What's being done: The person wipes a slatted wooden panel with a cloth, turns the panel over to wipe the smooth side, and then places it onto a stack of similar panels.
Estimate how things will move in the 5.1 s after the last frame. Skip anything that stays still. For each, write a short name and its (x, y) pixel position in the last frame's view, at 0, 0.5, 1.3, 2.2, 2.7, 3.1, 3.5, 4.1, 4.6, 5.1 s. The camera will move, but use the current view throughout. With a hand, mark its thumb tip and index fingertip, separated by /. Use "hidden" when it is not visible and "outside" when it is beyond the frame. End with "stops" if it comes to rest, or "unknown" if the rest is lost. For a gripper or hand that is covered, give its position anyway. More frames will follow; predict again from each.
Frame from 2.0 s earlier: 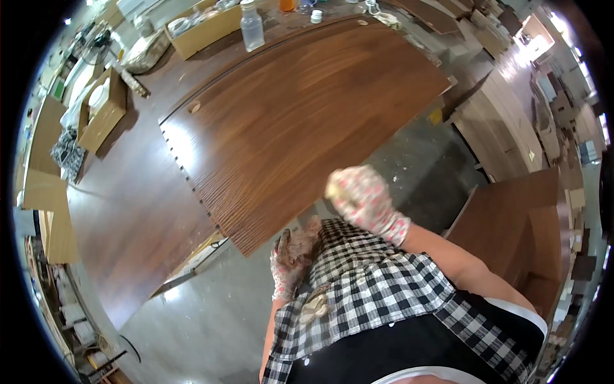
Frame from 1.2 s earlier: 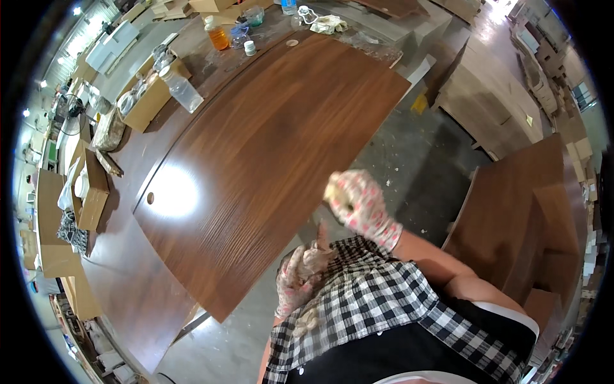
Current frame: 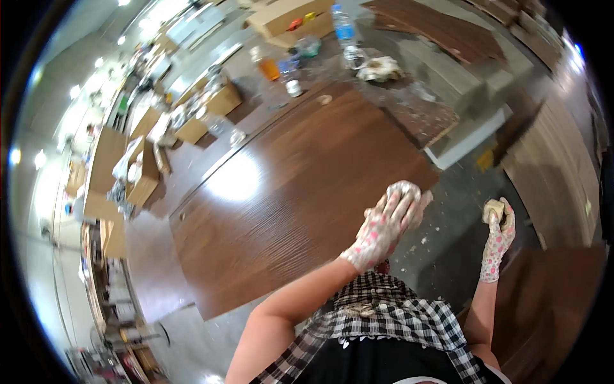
stained white cloth: (405, 204) (237, 300) (234, 321) (210, 260) (188, 208) (226, 298) (206, 292) (237, 251) stops
small yellowish pad: (493, 210) (285, 179) (198, 278) (209, 217) (205, 223) (206, 220) (202, 219) (209, 186) (191, 198) (179, 210)
left hand: (399, 229)/(413, 200) (250, 312)/(237, 299) (235, 328)/(224, 331) (205, 262)/(198, 258) (184, 213)/(178, 215) (221, 305)/(218, 306) (197, 299)/(195, 299) (240, 256)/(235, 244) stops
right hand: (494, 210)/(501, 198) (286, 182)/(276, 163) (202, 281)/(195, 277) (207, 218)/(203, 204) (204, 225)/(200, 211) (202, 221)/(201, 207) (200, 222)/(197, 209) (209, 191)/(202, 180) (191, 204)/(185, 194) (177, 211)/(174, 206)

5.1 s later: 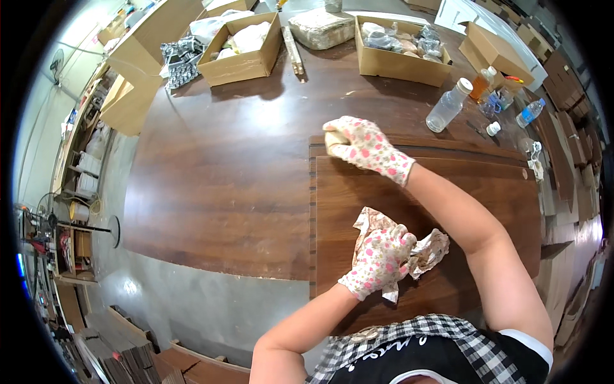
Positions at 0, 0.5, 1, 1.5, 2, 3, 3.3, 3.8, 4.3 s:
stained white cloth: (401, 250) (405, 249) (399, 251) (399, 249) (436, 228) (457, 223) (450, 225) (452, 226) (479, 177)
small yellowish pad: (336, 142) (352, 141) (392, 148) (428, 150) (482, 153) (535, 165) (533, 163) (545, 165) (552, 172)
left hand: (406, 262)/(409, 241) (403, 265)/(412, 244) (397, 263)/(405, 246) (397, 257)/(397, 245) (433, 235)/(433, 225) (459, 226)/(449, 220) (452, 228)/(443, 223) (453, 224)/(446, 226) (481, 170)/(473, 157)
right hand: (332, 142)/(328, 132) (347, 144)/(346, 130) (389, 147)/(390, 144) (429, 152)/(428, 149) (482, 157)/(481, 157) (535, 163)/(531, 157) (533, 167)/(529, 163) (542, 163)/(543, 160) (526, 222)/(532, 203)

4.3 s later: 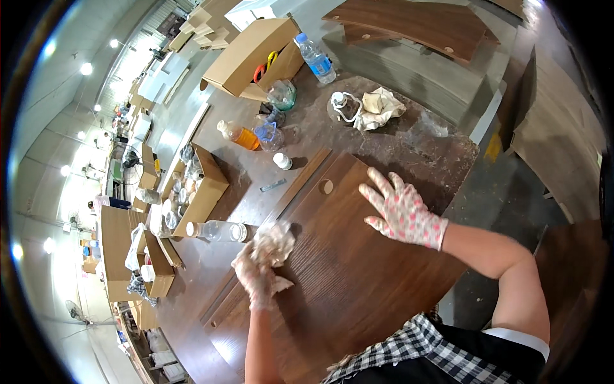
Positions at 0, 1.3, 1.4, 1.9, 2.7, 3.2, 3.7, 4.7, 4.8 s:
brown wooden panel, slatted on one side: (336, 269) (336, 269) (336, 269) (336, 269) (339, 273) (333, 262) (276, 253) (292, 252) (292, 248)
stained white cloth: (271, 250) (347, 149) (335, 165) (243, 272) (212, 333) (222, 341) (188, 377) (218, 300) (345, 194)
left hand: (261, 250)/(252, 246) (344, 150)/(340, 146) (337, 166)/(333, 161) (242, 275)/(239, 273) (211, 336)/(207, 333) (212, 337)/(216, 334) (168, 372)/(170, 362) (241, 309)/(198, 304) (401, 209)/(376, 159)
right hand: (372, 216)/(368, 184) (373, 214)/(367, 185) (380, 207)/(372, 178) (402, 171)/(397, 147) (410, 157)/(411, 137) (395, 143)/(409, 120) (428, 69)/(420, 53) (423, 139)/(422, 119) (413, 142)/(410, 119)

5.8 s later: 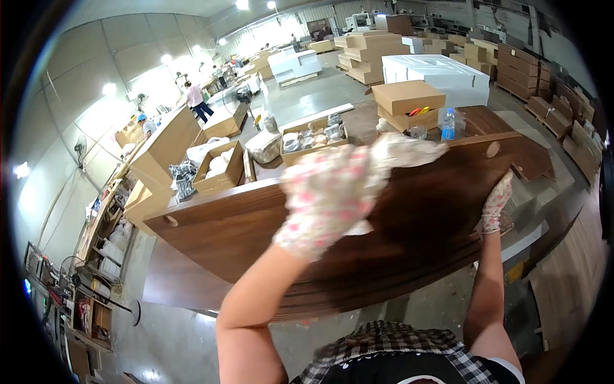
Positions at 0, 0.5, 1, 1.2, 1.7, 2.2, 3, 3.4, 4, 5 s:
brown wooden panel, slatted on one side: (355, 221) (304, 242) (297, 257) (317, 292) (365, 336) (351, 312) (481, 365) outside hidden hidden
stained white cloth: (384, 163) (184, 206) (134, 246) (178, 294) (228, 349) (225, 342) (415, 330) (502, 289) hidden hidden
left hand: (368, 176)/(363, 151) (168, 216)/(159, 207) (130, 253)/(134, 247) (154, 297)/(167, 285) (230, 351)/(232, 330) (233, 331)/(233, 327) (383, 250)/(380, 251) (506, 288)/(498, 289) unknown
right hand: (506, 175)/(501, 168) (520, 178)/(528, 166) (405, 232)/(434, 196) (400, 309)/(435, 276) (428, 359)/(427, 357) (459, 314)/(467, 303) outside unknown

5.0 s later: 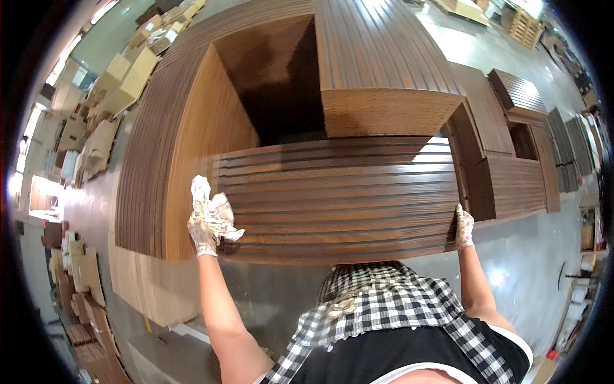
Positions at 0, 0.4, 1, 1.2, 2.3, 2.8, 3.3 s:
brown wooden panel, slatted on one side: (341, 211) (346, 232) (346, 244) (345, 243) (325, 243) stops
stained white cloth: (214, 211) (285, 290) (287, 292) (290, 293) (354, 352) outside outside
left hand: (195, 204)/(207, 205) (270, 282)/(281, 285) (274, 284)/(283, 281) (277, 285)/(287, 284) (340, 359)/(347, 350) outside outside
right hand: (458, 205)/(453, 215) (463, 228)/(462, 225) (459, 235)/(460, 230) (462, 236)/(463, 231) (357, 276)/(353, 278) outside outside

